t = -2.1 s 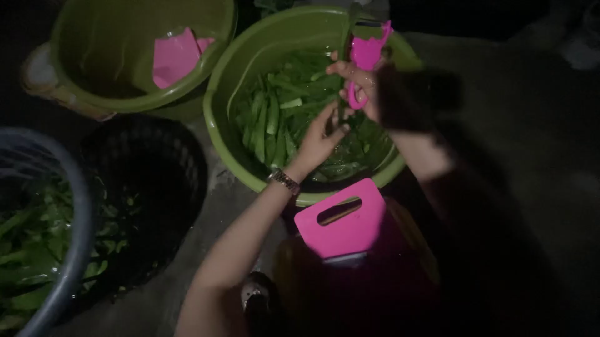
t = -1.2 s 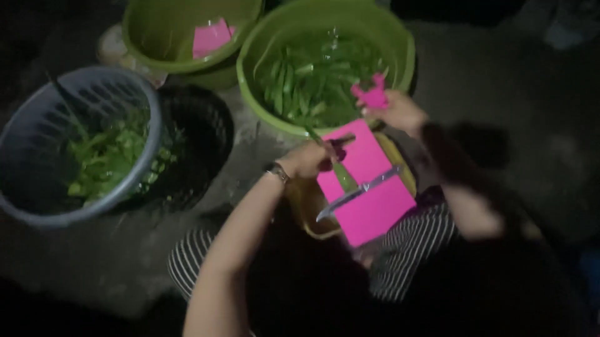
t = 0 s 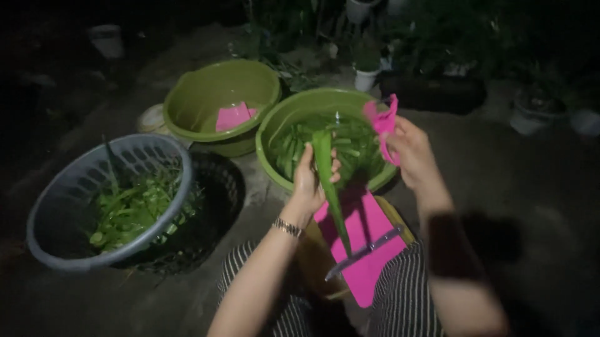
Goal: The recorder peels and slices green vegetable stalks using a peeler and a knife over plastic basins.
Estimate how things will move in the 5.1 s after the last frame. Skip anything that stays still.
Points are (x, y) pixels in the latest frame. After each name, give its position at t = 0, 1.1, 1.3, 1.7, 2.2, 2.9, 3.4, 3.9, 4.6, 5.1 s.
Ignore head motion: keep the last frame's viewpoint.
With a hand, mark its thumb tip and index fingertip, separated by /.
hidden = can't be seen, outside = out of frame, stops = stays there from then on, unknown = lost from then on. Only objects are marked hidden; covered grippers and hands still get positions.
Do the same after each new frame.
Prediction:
pink peeler: (384, 124) (362, 154) (359, 154) (359, 153) (357, 154) (351, 154) (342, 155) (340, 157) (330, 166) (388, 187)
long green aloe leaf: (329, 183) (346, 176) (342, 174) (340, 175) (342, 175) (339, 169) (331, 138) (328, 140) (315, 153) (287, 155)
left hand: (308, 142)/(331, 144) (331, 150)/(342, 129) (330, 149)/(342, 131) (332, 150)/(345, 133) (332, 152)/(339, 130) (333, 152)/(338, 131) (327, 150)/(332, 129) (322, 146)/(330, 125) (313, 142)/(312, 134) (245, 136)/(250, 129)
right hand: (383, 135)/(377, 115) (356, 165)/(372, 142) (354, 165)/(369, 142) (354, 164)/(370, 142) (355, 165)/(367, 141) (347, 165)/(360, 143) (340, 168)/(352, 146) (340, 170)/(349, 147) (331, 179)/(333, 157) (403, 188)/(395, 179)

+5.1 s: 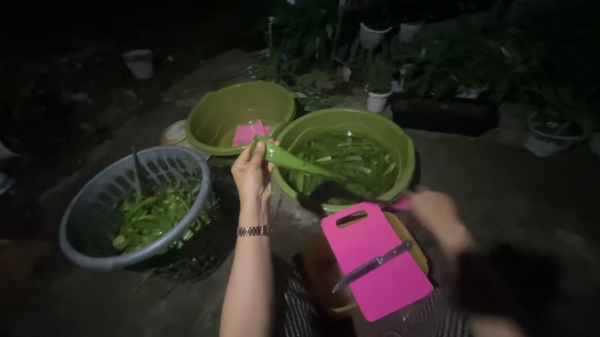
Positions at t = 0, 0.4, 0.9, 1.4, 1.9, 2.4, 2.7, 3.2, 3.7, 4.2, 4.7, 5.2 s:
pink peeler: (401, 203) (398, 175) (387, 179) (399, 177) (379, 178) (370, 187) (370, 170) (360, 169) stops
long green aloe leaf: (298, 164) (332, 179) (357, 185) (373, 180) (357, 173) (339, 179) (342, 187) stops
left hand: (261, 145)/(265, 139) (304, 151)/(306, 136) (321, 168)/(322, 145) (177, 170)/(166, 157) (321, 179)/(321, 169) (329, 161)/(328, 142) (342, 171)/(345, 145) (341, 174)/(349, 145) (339, 176)/(349, 150) (343, 172)/(344, 156) (339, 167)/(345, 148) (336, 166)/(344, 144)
right hand: (416, 204)/(408, 195) (384, 189)/(385, 186) (368, 197)/(373, 191) (382, 196)/(377, 178) (366, 197)/(362, 173) (364, 190)/(363, 170) (361, 178)/(381, 149) (352, 182)/(369, 151) stops

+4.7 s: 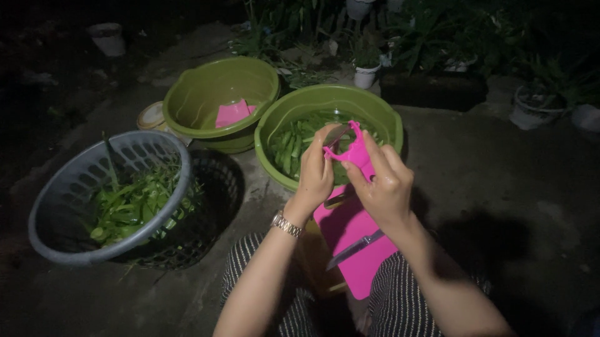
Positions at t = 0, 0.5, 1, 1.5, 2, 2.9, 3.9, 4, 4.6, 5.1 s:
pink peeler: (354, 153) (351, 153) (350, 152) (347, 153) (343, 152) (341, 153) (336, 156) stops
long green aloe leaf: (338, 170) (336, 170) (335, 171) (334, 171) (332, 171) (331, 168) (325, 146) stops
left hand: (330, 148)/(337, 127) (328, 147)/(336, 123) (327, 150)/(337, 125) (327, 147)/(334, 124) (324, 145)/(332, 126) (324, 146)/(331, 127) (319, 151)/(323, 132) (319, 151)/(325, 133) (318, 156)/(321, 131) (322, 149)/(322, 131)
right hand: (347, 162)/(365, 132) (346, 162)/(362, 131) (345, 163)/(359, 133) (340, 161)/(356, 131) (338, 161)/(352, 132) (335, 162)/(350, 135) (332, 164)/(346, 137) stops

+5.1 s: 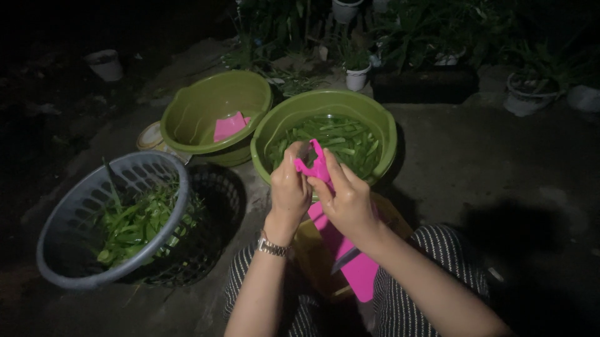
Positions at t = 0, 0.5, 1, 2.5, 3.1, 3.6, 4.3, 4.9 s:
pink peeler: (317, 167) (316, 167) (302, 173) (292, 182) (298, 181) (299, 188) (311, 164) (299, 171)
long green aloe leaf: (308, 157) (306, 161) (305, 204) (303, 212) (305, 214) (297, 226) (306, 220) (290, 162)
left hand: (304, 159)/(302, 142) (306, 167)/(304, 138) (287, 160)/(301, 136) (270, 150)/(289, 124) (275, 154)/(290, 165) (279, 157)/(289, 173) (298, 171)/(292, 138) (303, 166)/(294, 148)
right hand: (313, 179)/(324, 149) (311, 180)/(326, 145) (296, 187)/(312, 148) (289, 196)/(301, 157) (295, 194)/(302, 156) (298, 201)/(299, 161) (312, 177)/(316, 146) (294, 185)/(307, 148)

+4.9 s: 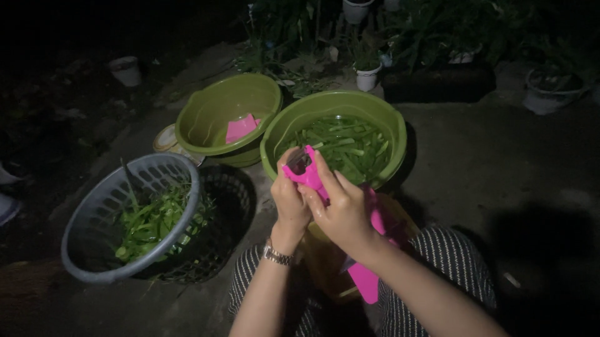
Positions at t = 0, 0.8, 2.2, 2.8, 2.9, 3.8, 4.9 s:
pink peeler: (307, 174) (303, 183) (319, 185) (319, 182) (319, 181) (324, 183) (309, 183)
long green aloe leaf: (299, 165) (294, 163) (306, 169) (307, 168) (306, 168) (311, 171) (297, 166)
left hand: (312, 169)/(303, 152) (305, 167)/(290, 152) (301, 176)/(305, 157) (304, 177)/(310, 156) (302, 177)/(309, 152) (301, 182)/(310, 154) (303, 170)/(296, 151)
right hand: (303, 188)/(315, 151) (301, 198)/(316, 158) (321, 199)/(319, 159) (322, 198)/(323, 156) (321, 197)/(324, 157) (328, 197)/(327, 157) (311, 201)/(319, 157)

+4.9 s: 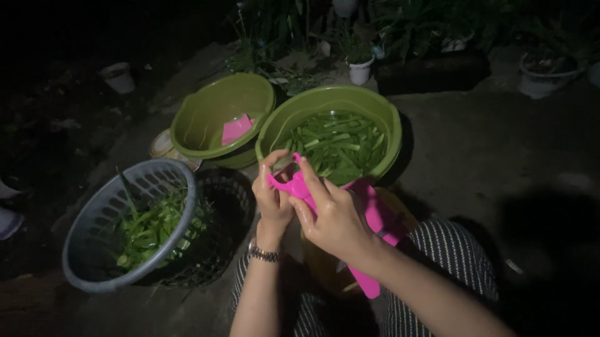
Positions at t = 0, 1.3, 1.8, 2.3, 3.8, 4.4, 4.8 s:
pink peeler: (294, 183) (310, 175) (302, 185) (321, 182) (330, 189) (337, 205) (327, 227)
long green aloe leaf: (283, 167) (304, 200) (297, 198) (307, 178) (322, 178) (333, 206) (328, 232)
left hand: (290, 170)/(282, 151) (302, 181)/(306, 143) (279, 172)/(290, 141) (298, 172)/(290, 142) (317, 178)/(327, 171) (331, 197)/(333, 191) (321, 230)/(327, 226)
right hand: (297, 202)/(303, 157) (313, 189)/(314, 150) (298, 201)/(311, 169) (321, 199)/(328, 172) (331, 203)/(330, 168) (344, 215)/(326, 189) (337, 229)/(317, 219)

